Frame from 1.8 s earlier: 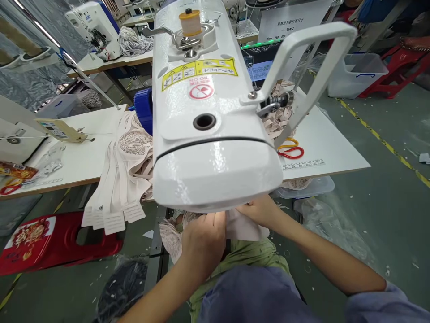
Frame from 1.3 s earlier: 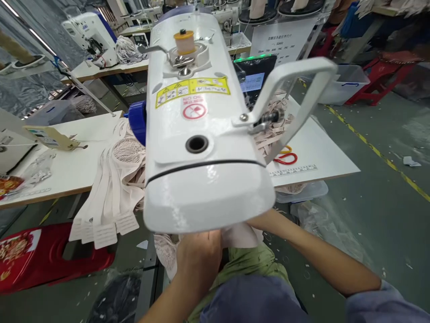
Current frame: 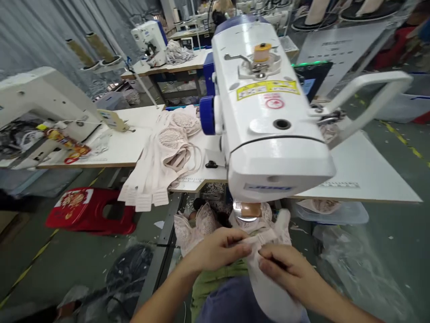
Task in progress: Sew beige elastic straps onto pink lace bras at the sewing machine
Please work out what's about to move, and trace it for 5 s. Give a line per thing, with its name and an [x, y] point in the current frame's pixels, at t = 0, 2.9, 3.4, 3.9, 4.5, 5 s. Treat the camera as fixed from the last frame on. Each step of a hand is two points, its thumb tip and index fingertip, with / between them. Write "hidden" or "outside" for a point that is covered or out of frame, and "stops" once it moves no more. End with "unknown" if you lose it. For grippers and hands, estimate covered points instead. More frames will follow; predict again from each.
pink lace bra: [269, 265] [259, 249] [249, 249] [249, 245] [251, 240] [254, 242]
red and yellow scissors: hidden [325, 289] [258, 256] [259, 258] [279, 255] [305, 171]
left hand: [248, 240]/[245, 249] [238, 225]/[239, 237] [237, 233]/[240, 241] [237, 225]/[236, 238] [228, 221]/[231, 227] [226, 224]/[233, 224]

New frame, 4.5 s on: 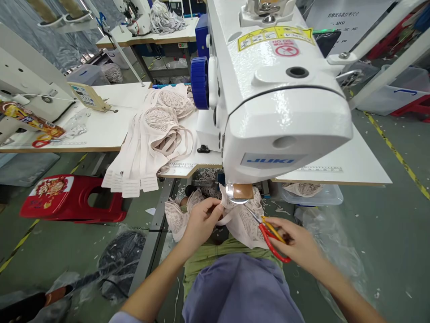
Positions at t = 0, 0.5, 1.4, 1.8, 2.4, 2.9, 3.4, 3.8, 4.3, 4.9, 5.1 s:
pink lace bra: [243, 221] [246, 223] [258, 211] [255, 210] [250, 209] [250, 205] [257, 203] [255, 205] [248, 217] [233, 229] [235, 225]
red and yellow scissors: [270, 233] [294, 155] stops
left hand: [222, 204]/[224, 210] [219, 207]/[226, 207] [239, 202]/[240, 198] [234, 198]/[231, 196] [228, 198]/[225, 191] [230, 193]/[226, 193] [237, 195]/[234, 192] [236, 195]/[234, 191] [235, 232]/[237, 214] [225, 239]/[227, 233] [224, 246]/[228, 244]

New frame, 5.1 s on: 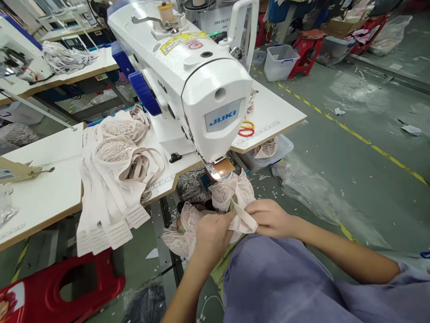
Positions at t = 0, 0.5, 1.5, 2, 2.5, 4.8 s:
pink lace bra: [234, 201] [233, 221] [244, 204] [271, 212] [259, 208] [243, 200]
beige elastic strap: hidden hidden [257, 112] [259, 173] [246, 182] hidden
left hand: [234, 220]/[237, 219] [191, 225]/[198, 226] [236, 196]/[236, 204] [266, 197]/[255, 216] [255, 190]/[246, 208] [222, 177]/[226, 174]
right hand: [250, 220]/[240, 221] [259, 190]/[260, 195] [257, 99]/[251, 108] [258, 162]/[248, 166] [245, 182]/[242, 192] unknown

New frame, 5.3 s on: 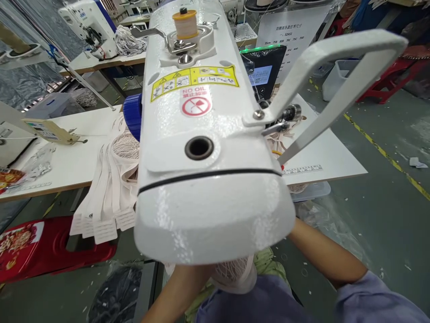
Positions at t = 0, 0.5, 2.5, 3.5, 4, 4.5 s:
pink lace bra: [235, 273] [235, 255] [250, 243] [234, 241] [229, 239] [225, 237]
left hand: [219, 224]/[223, 216] [215, 230]/[220, 219] [238, 233]/[231, 211] unknown

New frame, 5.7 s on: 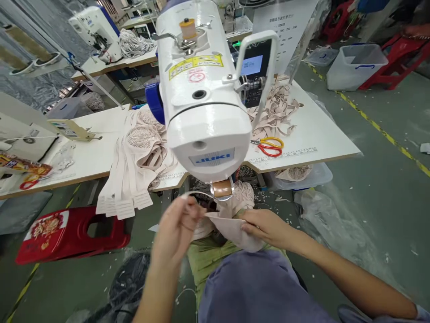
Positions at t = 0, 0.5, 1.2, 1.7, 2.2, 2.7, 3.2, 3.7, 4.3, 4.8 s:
pink lace bra: [235, 226] [233, 223] [230, 214] [230, 210] [221, 203] [225, 209] [218, 211] [220, 212] [221, 213] [221, 207]
beige elastic strap: [200, 197] [211, 204] [227, 214] [226, 210] [226, 207] [228, 251] [232, 233] [231, 229] [233, 216] [235, 207]
right hand: [239, 226]/[239, 232] [258, 214]/[261, 222] [227, 211]/[226, 214] [238, 193]/[240, 198] [226, 211]/[229, 217] [237, 216]/[239, 216] [237, 215]/[231, 214] [230, 212]/[228, 215] [237, 219]/[233, 222] [238, 213]/[235, 216]

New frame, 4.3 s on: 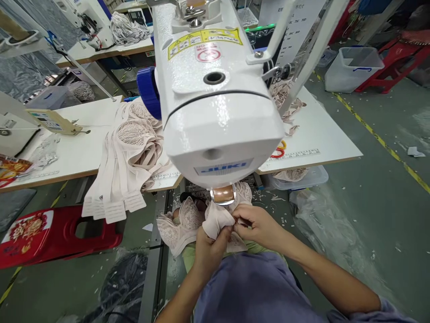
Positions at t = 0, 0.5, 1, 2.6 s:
pink lace bra: [220, 219] [221, 212] [225, 214] [207, 204]
beige elastic strap: [234, 222] [235, 211] [239, 218] hidden
left hand: [233, 225]/[229, 237] [230, 219]/[231, 223] [234, 224]/[237, 224] [221, 220]/[226, 201]
right hand: [238, 225]/[233, 228] [239, 218]/[235, 221] [241, 223]/[241, 221] unknown

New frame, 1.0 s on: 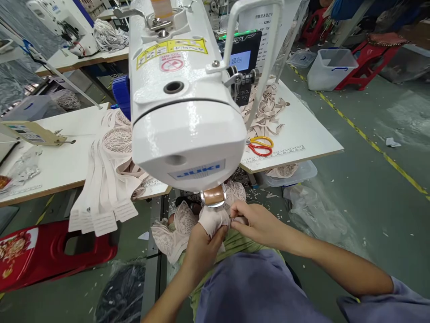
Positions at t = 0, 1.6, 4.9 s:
pink lace bra: [218, 215] [200, 208] [220, 212]
left hand: [227, 225]/[230, 225] [215, 222]/[218, 203] [218, 211]/[210, 190]

